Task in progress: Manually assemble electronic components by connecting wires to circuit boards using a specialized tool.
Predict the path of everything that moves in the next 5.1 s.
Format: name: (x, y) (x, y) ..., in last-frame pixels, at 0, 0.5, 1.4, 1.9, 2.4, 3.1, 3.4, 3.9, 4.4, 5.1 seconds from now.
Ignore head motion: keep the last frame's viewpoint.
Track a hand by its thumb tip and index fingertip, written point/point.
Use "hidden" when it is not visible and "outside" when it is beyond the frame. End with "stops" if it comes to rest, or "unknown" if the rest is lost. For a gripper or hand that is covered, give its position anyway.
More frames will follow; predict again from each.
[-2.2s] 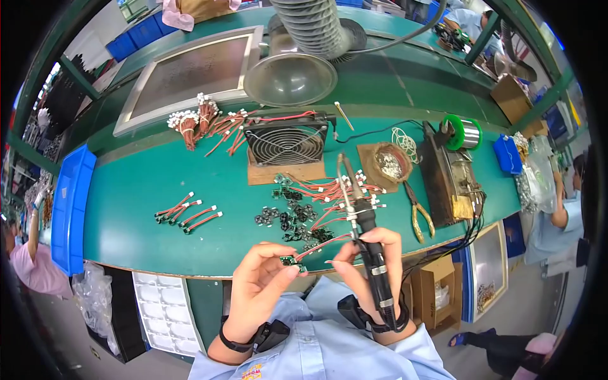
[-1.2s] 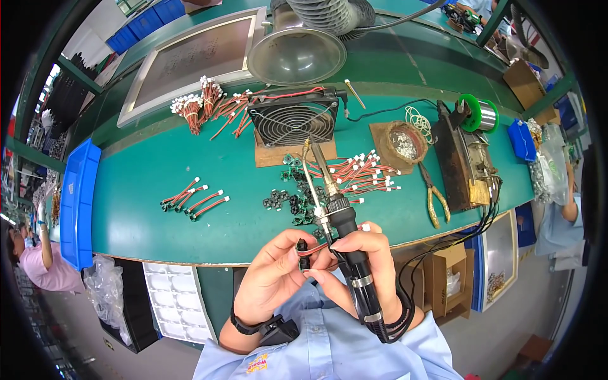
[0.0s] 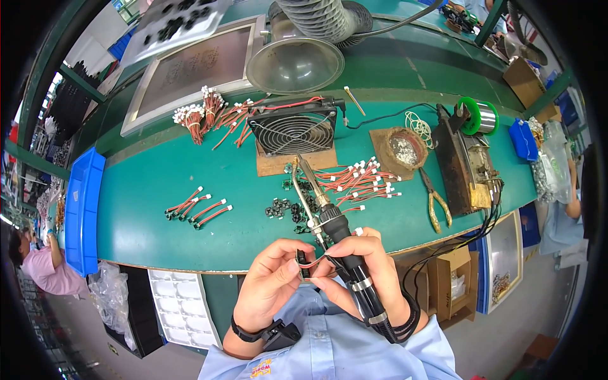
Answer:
black soldering iron with solder feeder: (343, 242) (348, 237) (372, 221) (420, 217) (443, 204) (428, 201) (427, 206) (440, 219) (450, 250) (369, 241)
small green circuit board with red wires: (303, 263) (311, 258) (225, 209) (130, 163) (112, 158) (111, 164) (120, 157) (116, 153) (111, 202) (296, 258)
white plastic compartment tray: (176, 24) (176, 24) (176, 24) (161, 58) (156, 57) (158, 53) (164, 56) (164, 52) outside hidden
left hand: (294, 262)/(304, 247) (302, 259)/(311, 242) (226, 212)/(231, 206) (131, 172)/(126, 164) (115, 166)/(112, 159) (110, 168)/(110, 163) (116, 164)/(115, 158) (117, 161)/(114, 155) (108, 209)/(109, 199) (290, 258)/(297, 250)
right hand: (317, 278)/(335, 252) (322, 271)/(339, 243) (341, 233)/(357, 211) (402, 216)/(418, 201) (426, 207)/(439, 194) (414, 199)/(427, 186) (417, 198)/(429, 187) (428, 209)/(442, 197) (432, 242)/(446, 231) (328, 269)/(348, 255)

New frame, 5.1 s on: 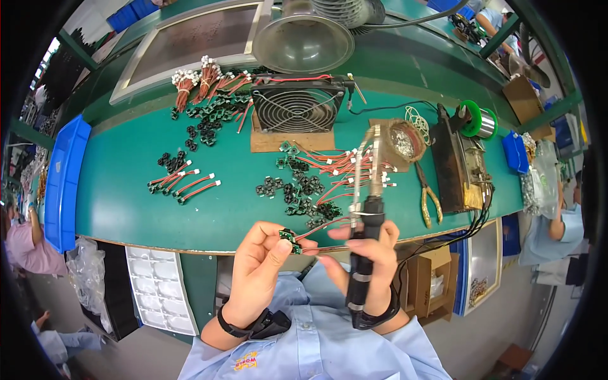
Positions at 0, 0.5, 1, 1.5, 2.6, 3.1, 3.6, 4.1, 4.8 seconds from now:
black soldering iron with solder feeder: (370, 228) (364, 218) (424, 205) (354, 279) (355, 279) (353, 285) (373, 277) (358, 282) (358, 282)
small green circuit board with red wires: (291, 240) (299, 231) (271, 211) (277, 215) (281, 218) (279, 216) (278, 215) (281, 214) (283, 217)
left hand: (285, 240)/(292, 233) (293, 229)/(298, 226) (266, 214)/(265, 211) (272, 217)/(269, 215) (277, 221)/(274, 219) (275, 221)/(271, 217) (274, 218)/(272, 218) (279, 216)/(273, 223) (281, 222)/(275, 219)
right hand: (323, 255)/(349, 241) (333, 239)/(350, 227) (409, 221)/(425, 200) (340, 306)/(353, 279) (342, 304)/(354, 280) (339, 309)/(350, 287) (355, 307)/(371, 278) (345, 305)/(355, 285) (347, 306)/(355, 283)

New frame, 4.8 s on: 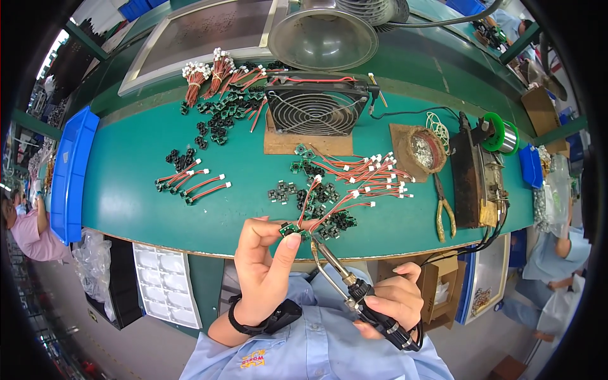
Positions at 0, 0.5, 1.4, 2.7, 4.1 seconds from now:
black soldering iron with solder feeder: (366, 297) (432, 231) (447, 235) (470, 226) (472, 236)
small green circuit board with red wires: (295, 231) (280, 232) hidden hidden hidden
bunch of wired circuit boards: (190, 183) (190, 183) (197, 190) (195, 2) (195, 2)
left hand: (292, 236)/(286, 232) (269, 229)/(272, 228) (194, 201)/(184, 191) outside (290, 85)/(302, 71)
right hand: (352, 319)/(364, 300) (425, 223)/(444, 203) (437, 229)/(457, 211) (458, 230)/(478, 215) (460, 230)/(478, 219)

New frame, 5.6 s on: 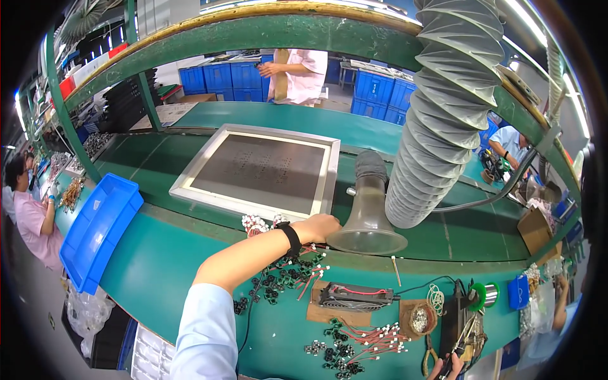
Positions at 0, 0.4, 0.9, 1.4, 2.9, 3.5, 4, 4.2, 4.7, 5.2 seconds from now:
black soldering iron with solder feeder: (456, 356) (454, 362) (454, 367) stops
handful of small green circuit boards: hidden hidden (294, 290) (292, 326) stops
pile of small green circuit boards: (280, 279) (280, 279) (280, 279) (280, 279) (280, 279) (280, 279) (280, 279) (280, 279) (282, 286) (279, 294)
left hand: (335, 239)/(333, 234) (329, 233)/(334, 227) (291, 298)/(299, 290) (312, 237)/(306, 231) (317, 238)/(317, 233) (305, 260)/(302, 258) (295, 258)/(296, 246) (294, 259)/(297, 249) (307, 268)/(314, 257) (299, 277)/(301, 267)
right hand: (433, 366)/(448, 352) (444, 365)/(458, 356) stops

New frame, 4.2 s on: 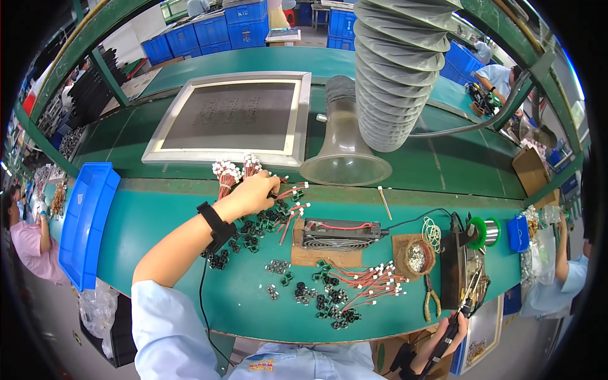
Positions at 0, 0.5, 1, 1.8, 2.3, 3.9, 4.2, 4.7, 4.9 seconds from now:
handful of small green circuit boards: (278, 276) (278, 276) (278, 276) (277, 290) hidden hidden hidden hidden hidden
pile of small green circuit boards: (261, 226) (260, 232) (260, 241) (267, 272) (270, 277) stops
left hand: (274, 202)/(275, 190) (287, 209)/(293, 196) (281, 220)/(282, 209) (278, 277)/(273, 258) (245, 220)/(244, 208) (280, 225)/(279, 217) (286, 216)/(283, 206) (278, 178)/(279, 177) (275, 171)/(274, 171)

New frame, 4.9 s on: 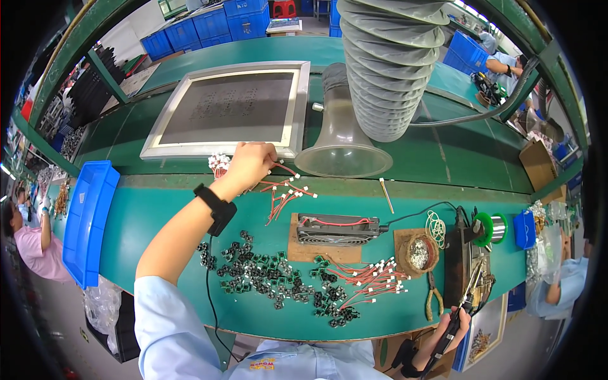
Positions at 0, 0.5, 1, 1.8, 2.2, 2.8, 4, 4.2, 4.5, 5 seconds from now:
black soldering iron with solder feeder: (459, 318) (456, 315) (457, 315) (458, 316) (459, 317) (461, 320) (463, 320) (461, 316) (445, 323) (415, 326)
bunch of loose red wires with white connectors: (286, 192) (290, 194) (282, 204) (296, 192) (298, 203) (280, 209) stops
small green circuit board: (210, 202) (210, 202) (210, 202) (210, 202) (210, 202) (210, 202) (210, 202) (207, 202) (233, 247) hidden
left hand: (271, 163)/(271, 164) (286, 201)/(287, 190) (267, 186)/(263, 178) (283, 195)/(284, 183) (293, 206)/(300, 192) (298, 184)/(298, 179) (246, 201)/(246, 194) (210, 200)/(211, 192) (231, 253)/(233, 235) (247, 288)/(232, 241)
right hand: (447, 317)/(463, 309) (445, 316)/(461, 307) (446, 317)/(462, 307) (446, 317)/(462, 308) (447, 317)/(463, 308) (448, 320)/(464, 312) (453, 320)/(467, 312) (451, 317)/(465, 308) (436, 322)/(451, 313) (394, 327)/(404, 325)

